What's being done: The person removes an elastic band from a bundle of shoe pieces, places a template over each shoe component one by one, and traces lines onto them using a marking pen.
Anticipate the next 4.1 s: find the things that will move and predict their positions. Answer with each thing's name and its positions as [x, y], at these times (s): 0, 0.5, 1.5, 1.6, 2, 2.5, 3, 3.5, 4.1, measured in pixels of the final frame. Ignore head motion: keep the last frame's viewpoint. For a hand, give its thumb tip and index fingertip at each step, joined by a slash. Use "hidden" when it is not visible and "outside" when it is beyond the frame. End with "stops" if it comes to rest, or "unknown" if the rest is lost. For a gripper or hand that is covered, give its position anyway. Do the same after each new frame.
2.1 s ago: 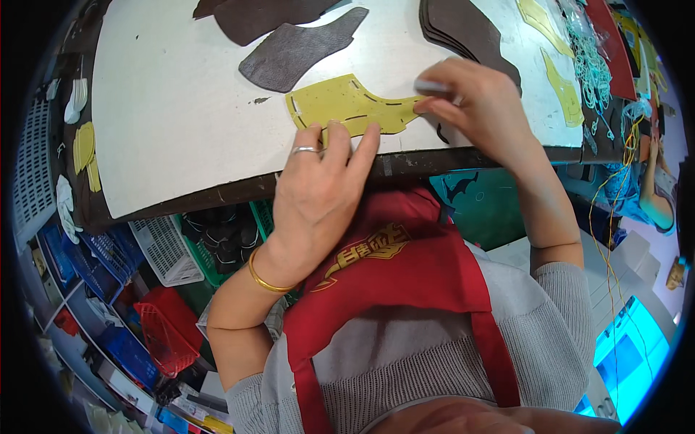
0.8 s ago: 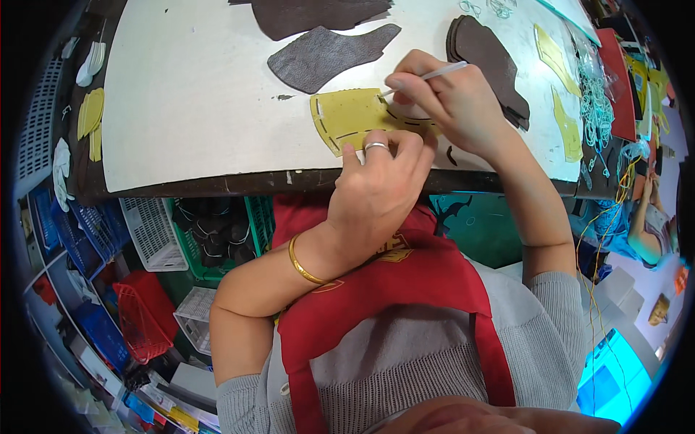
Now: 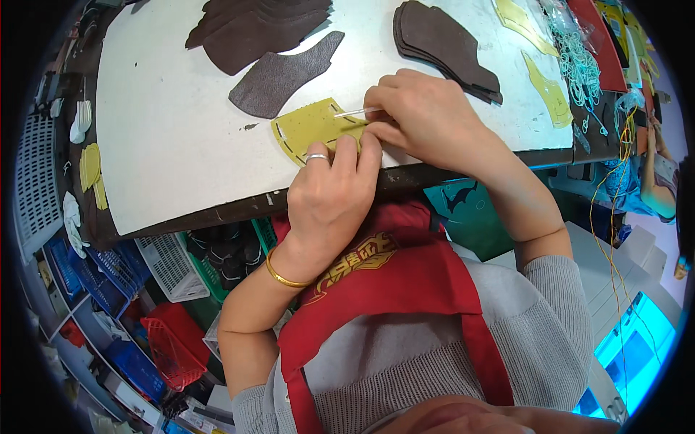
yellow slotted template: [320, 130] [320, 130] [357, 87] [384, 63] [419, 25] [333, 126] stops
silver marking pen: [361, 112] [432, 79] [415, 76] [433, 52] [496, 36] [510, 99] [497, 108] [555, 109] [407, 104]
stack of brown leather shoe pieces: [443, 46] [443, 46] [443, 46] [443, 46] [443, 46] [440, 46] [437, 47] [433, 41] [423, 46]
brown leather shoe piece: [280, 78] [280, 78] [280, 78] [280, 78] [341, 118] hidden hidden hidden hidden
left hand: [352, 157]/[366, 132] [353, 162]/[384, 129] [337, 144]/[342, 125] [323, 130]/[322, 109] [316, 165]/[327, 148] [439, 139]/[456, 111] [453, 123]/[469, 90] [447, 129]/[460, 97] [326, 172]/[328, 159]
right hand: [373, 120]/[374, 104] [430, 66]/[414, 84] [392, 101]/[394, 93] [423, 77]/[422, 74] [462, 39]/[447, 38] [496, 93]/[489, 74] [489, 107]/[481, 80] [530, 91]/[516, 87] [397, 126]/[400, 106]

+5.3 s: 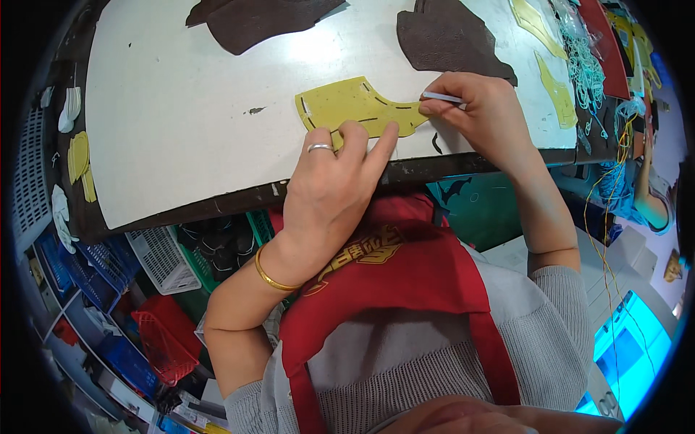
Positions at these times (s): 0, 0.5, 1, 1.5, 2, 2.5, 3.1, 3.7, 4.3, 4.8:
yellow slotted template: [351, 109] [342, 108] [342, 108] [342, 108] [342, 108] [448, 37] [337, 114] [331, 116] [325, 116] [325, 116]
silver marking pen: [443, 98] [366, 100] [383, 108] [418, 58] [495, 78] [499, 41] [399, 113] [428, 105] [321, 105] [398, 89]
brown leather shoe piece: hidden hidden hidden hidden hidden [272, 16] [270, 38] stops
brown leather shoe piece: hidden hidden hidden hidden hidden [445, 42] [326, 123] hidden hidden hidden
left hand: [350, 159]/[385, 124] [395, 170]/[395, 130] [407, 171]/[400, 131] [398, 152]/[404, 118] [383, 146]/[403, 112] [300, 64]/[295, 39] [321, 161]/[325, 142] [323, 164]/[354, 126] [380, 178]/[375, 131] [380, 174]/[372, 139]
right hand: [431, 102]/[432, 95] [330, 129]/[343, 122] [346, 127]/[358, 109] [388, 65]/[386, 69] [453, 77]/[450, 80] [493, 46]/[487, 41] [375, 110]/[382, 100] [412, 115]/[418, 100] [294, 143]/[311, 126] [355, 110]/[374, 98]

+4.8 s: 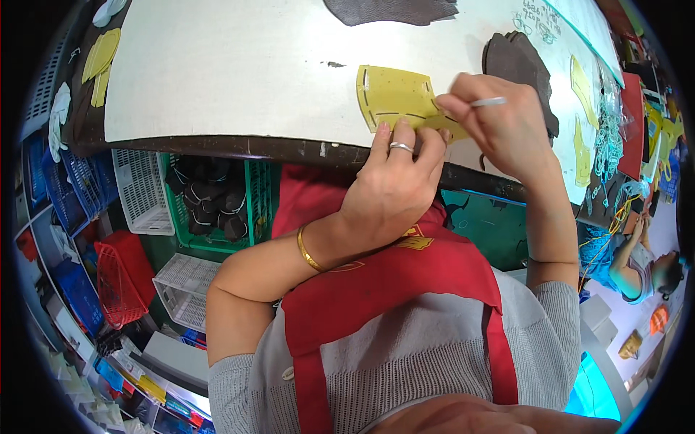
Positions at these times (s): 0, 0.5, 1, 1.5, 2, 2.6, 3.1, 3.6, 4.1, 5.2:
yellow slotted template: [404, 100] [404, 100] [404, 100] [447, 88] [401, 103] [392, 107] [392, 107] [392, 107] [392, 107] [513, 70]
silver marking pen: [480, 103] [492, 118] [436, 112] [521, 115] [468, 107] [532, 104] [413, 65] [446, 99] [474, 76] [577, 123]
brown leather shoe piece: hidden hidden hidden [400, 107] [406, 114] hidden hidden hidden hidden [400, 76]
left hand: [426, 171]/[431, 136] [429, 153]/[437, 134] [423, 136]/[433, 125] [383, 137]/[398, 121] [387, 148]/[405, 126] [413, 163]/[433, 130] [436, 174]/[443, 135] [436, 174]/[442, 136] [440, 160]/[442, 139] [384, 100]/[400, 82]
right hand: [438, 104]/[453, 101] [455, 109]/[468, 106] [452, 113]/[460, 104] [501, 110]/[496, 99] [462, 109]/[460, 100] [498, 93]/[499, 85] [363, 95]/[382, 82] [390, 108]/[401, 93] [443, 73]/[443, 76] [542, 103]/[538, 96]

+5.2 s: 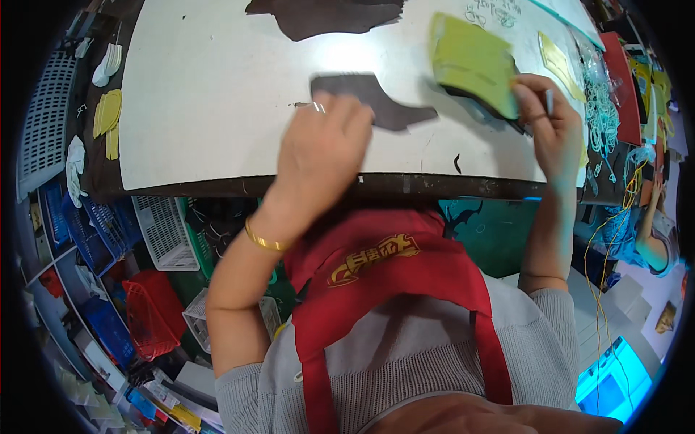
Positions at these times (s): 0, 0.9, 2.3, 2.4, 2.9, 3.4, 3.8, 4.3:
yellow slotted template: [475, 65] [369, 124] [365, 125] [365, 125] [365, 125] [483, 62] [366, 124] [364, 128]
silver marking pen: [548, 101] [458, 109] [440, 82] [423, 90] [503, 95] [537, 82] [439, 119] [454, 102]
brown leather shoe piece: [364, 101] [324, 34] [324, 34] [324, 34] [324, 34] hidden hidden hidden
brown leather shoe piece: hidden hidden hidden hidden hidden [333, 34] [328, 64] [328, 64]
brown leather shoe piece: hidden hidden hidden hidden hidden [480, 66] [363, 129] [365, 133]
left hand: [353, 126]/[361, 107] [354, 169]/[381, 140] [403, 172]/[411, 146] [406, 170]/[409, 150] [398, 161]/[414, 138] [339, 83]/[339, 66] [349, 172]/[353, 153] [350, 170]/[365, 142]
right hand: [507, 91]/[504, 84] [438, 129]/[444, 116] [407, 89]/[400, 92] [392, 97]/[396, 97] [459, 100]/[455, 102] [521, 81]/[521, 77] [414, 124]/[414, 120] [434, 126]/[434, 114]

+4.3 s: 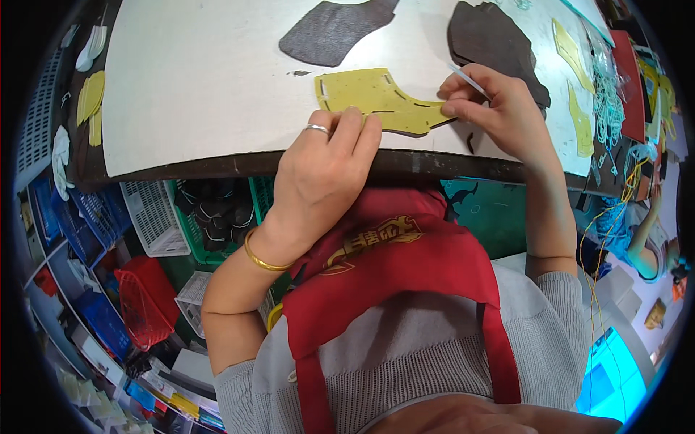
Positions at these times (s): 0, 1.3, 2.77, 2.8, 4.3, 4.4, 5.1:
yellow slotted template: [371, 101] [364, 102] [401, 93] [395, 98] [370, 104] stops
silver marking pen: [468, 80] [454, 90] [489, 102] [477, 104] [357, 95] [355, 75] [447, 66]
left hand: [354, 146]/[372, 116] [408, 168]/[412, 132] [362, 146]/[370, 131] [361, 147]/[370, 135] [417, 167]/[415, 127] [419, 166]/[416, 125] [417, 151]/[418, 128]
right hand: [447, 103]/[445, 90] [402, 103]/[421, 94] [474, 88]/[466, 80] [461, 95]/[454, 86] [330, 114]/[347, 104] [318, 92]/[330, 78] [410, 74]/[416, 75]

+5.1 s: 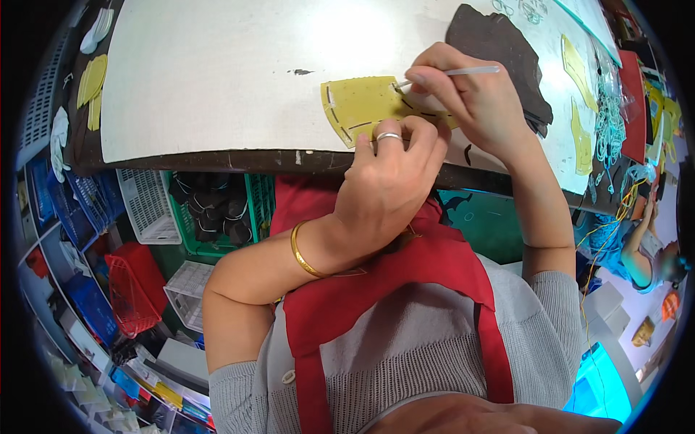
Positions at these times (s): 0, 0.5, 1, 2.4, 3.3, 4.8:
yellow slotted template: [371, 106] [371, 106] [510, 45] [359, 98] [359, 98] [496, 37]
silver marking pen: [450, 73] [516, 81] [567, 89] [504, 103] [407, 114] [570, 97]
brown leather shoe piece: hidden hidden outside [338, 0] stops
left hand: [414, 157]/[415, 134] [405, 147]/[421, 124] [347, 17]/outside [372, 161]/[393, 126] [404, 169]/[404, 132] [339, 99]/[347, 83]
right hand: [412, 78]/[417, 80] [474, 85]/[474, 90] [549, 80]/[547, 75] [456, 83]/[463, 63] [365, 113]/[386, 100] [529, 78]/[523, 72]

